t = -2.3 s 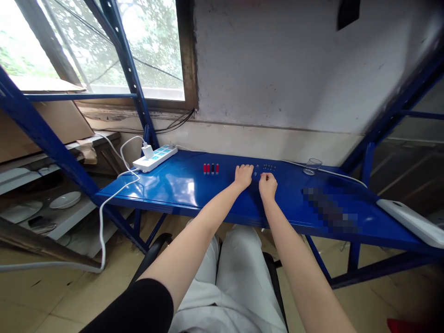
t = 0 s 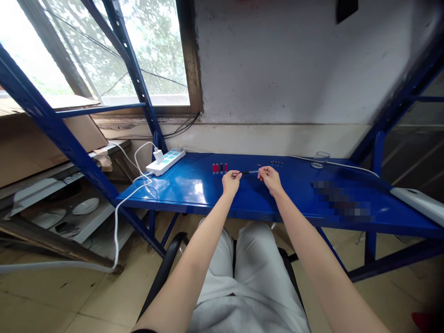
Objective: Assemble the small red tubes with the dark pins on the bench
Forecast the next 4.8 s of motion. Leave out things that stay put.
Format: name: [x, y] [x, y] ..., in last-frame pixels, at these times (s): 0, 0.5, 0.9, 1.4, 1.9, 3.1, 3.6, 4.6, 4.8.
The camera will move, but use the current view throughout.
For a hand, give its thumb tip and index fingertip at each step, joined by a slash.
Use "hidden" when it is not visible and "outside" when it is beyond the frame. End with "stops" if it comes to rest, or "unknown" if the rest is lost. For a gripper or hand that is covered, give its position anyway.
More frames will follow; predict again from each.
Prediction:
black tube: [244, 173] [243, 173] [244, 172] [246, 171] [245, 172] [252, 175] [239, 165] [231, 166] [230, 167]
clear plastic cap: [254, 172] [253, 172] [253, 172] [255, 171] [254, 172] [256, 175] [238, 170] [231, 171] [230, 172]
left hand: [241, 174]/[240, 173] [239, 174]/[239, 173] [240, 173]/[239, 172] [242, 172]/[242, 171] [242, 173]/[240, 173] [250, 177]/[248, 175] [241, 163]/[240, 164] [232, 166]/[232, 165] [234, 164]/[234, 160]

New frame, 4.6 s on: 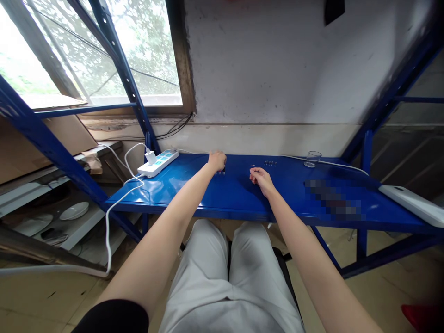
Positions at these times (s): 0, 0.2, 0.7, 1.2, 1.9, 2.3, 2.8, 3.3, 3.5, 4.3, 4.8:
black tube: [224, 166] [224, 168] [224, 168] [224, 168] [224, 168] [224, 168] [224, 168] [223, 169] [222, 169] [238, 174] [234, 174]
clear plastic cap: [224, 172] [223, 173] [223, 173] [223, 173] [223, 173] [223, 173] [223, 173] hidden hidden hidden [241, 172]
left hand: [225, 167]/[225, 166] [227, 165]/[227, 161] [216, 171]/[219, 178] [217, 172]/[220, 180] [217, 172]/[219, 180] [216, 172]/[219, 180] [212, 171]/[216, 178] [213, 172]/[216, 179] [213, 172]/[216, 179] [238, 175]/[240, 170] [233, 175]/[234, 172]
right hand: [249, 171]/[252, 172] [249, 171]/[251, 172] [254, 169]/[254, 173] [254, 170]/[253, 174] [253, 170]/[253, 174] [245, 175]/[246, 175] [223, 176]/[227, 174] [221, 174]/[225, 173] [222, 174]/[225, 174] [243, 175]/[243, 177] [245, 170]/[242, 175]

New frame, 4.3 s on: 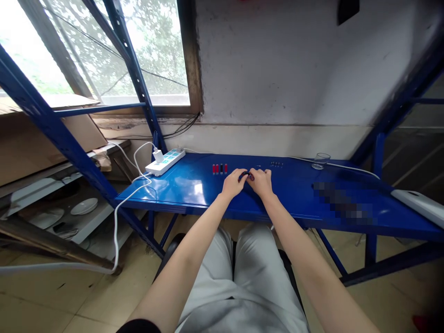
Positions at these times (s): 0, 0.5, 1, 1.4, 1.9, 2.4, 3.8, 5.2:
black tube: [246, 174] [242, 173] [246, 175] [243, 176] [246, 175] [244, 175] [238, 175] [255, 166]
left hand: [245, 175]/[248, 170] [241, 175]/[242, 172] [243, 175]/[242, 176] [239, 172]/[240, 180] [243, 173]/[242, 175] [240, 171]/[239, 179] [238, 169]/[236, 178] [239, 173]/[241, 179]

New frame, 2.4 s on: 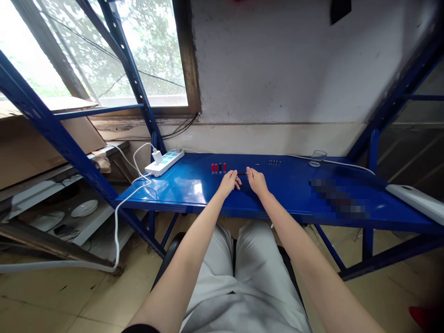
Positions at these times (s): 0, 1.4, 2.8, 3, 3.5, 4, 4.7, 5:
black tube: [241, 174] [236, 174] [253, 164] stops
clear plastic cap: hidden [242, 168] hidden hidden hidden [257, 166] stops
left hand: [238, 170]/[238, 177] [236, 168]/[235, 176] [237, 172]/[239, 178] [238, 172]/[240, 178] [238, 173]/[240, 179] [238, 173]/[240, 179] [237, 173]/[240, 179] [226, 168]/[230, 173]
right hand: [248, 169]/[249, 179] [249, 167]/[247, 176] [250, 167]/[252, 169] [252, 167]/[254, 168] [252, 167]/[254, 167] [255, 170]/[256, 167] [296, 172]/[303, 179] [273, 172]/[276, 177]

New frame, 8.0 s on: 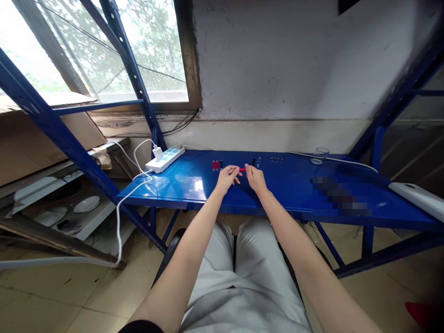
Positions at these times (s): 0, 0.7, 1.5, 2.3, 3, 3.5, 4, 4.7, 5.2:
red tube: [242, 169] [236, 169] [239, 173] [259, 166] [253, 163] stops
clear plastic cap: hidden [241, 163] hidden hidden hidden hidden [259, 167] [257, 165] [259, 162]
right hand: [246, 166]/[247, 177] [248, 164]/[246, 171] [235, 177]/[239, 181] [256, 170]/[259, 172] [253, 167]/[255, 168] [253, 168]/[256, 169] [259, 170]/[261, 171] [255, 169]/[259, 170] [260, 169]/[262, 170]

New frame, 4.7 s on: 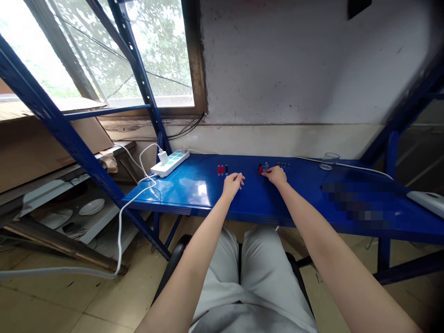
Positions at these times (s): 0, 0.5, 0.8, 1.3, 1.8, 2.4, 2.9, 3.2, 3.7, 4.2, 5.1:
black tube with clear cap: [227, 169] [227, 169] [227, 169] [227, 169] [227, 169] [236, 171] [241, 170] [248, 173] stops
left hand: [242, 173]/[245, 180] [242, 173]/[245, 180] [245, 176]/[248, 183] [230, 158]/[230, 156] [226, 167]/[226, 164] [235, 167]/[235, 167] [236, 170]/[237, 170] [244, 172]/[244, 173] [247, 173]/[247, 174] [245, 173]/[246, 175] [244, 170]/[245, 177]
right hand: [262, 174]/[265, 175] [266, 174]/[269, 175] [263, 172]/[261, 172] [257, 175]/[255, 178] [257, 176]/[255, 179] [257, 176]/[255, 179] [256, 174]/[254, 176] [257, 173]/[255, 176] [256, 173]/[255, 179] [255, 173]/[254, 179] [252, 175]/[252, 180]

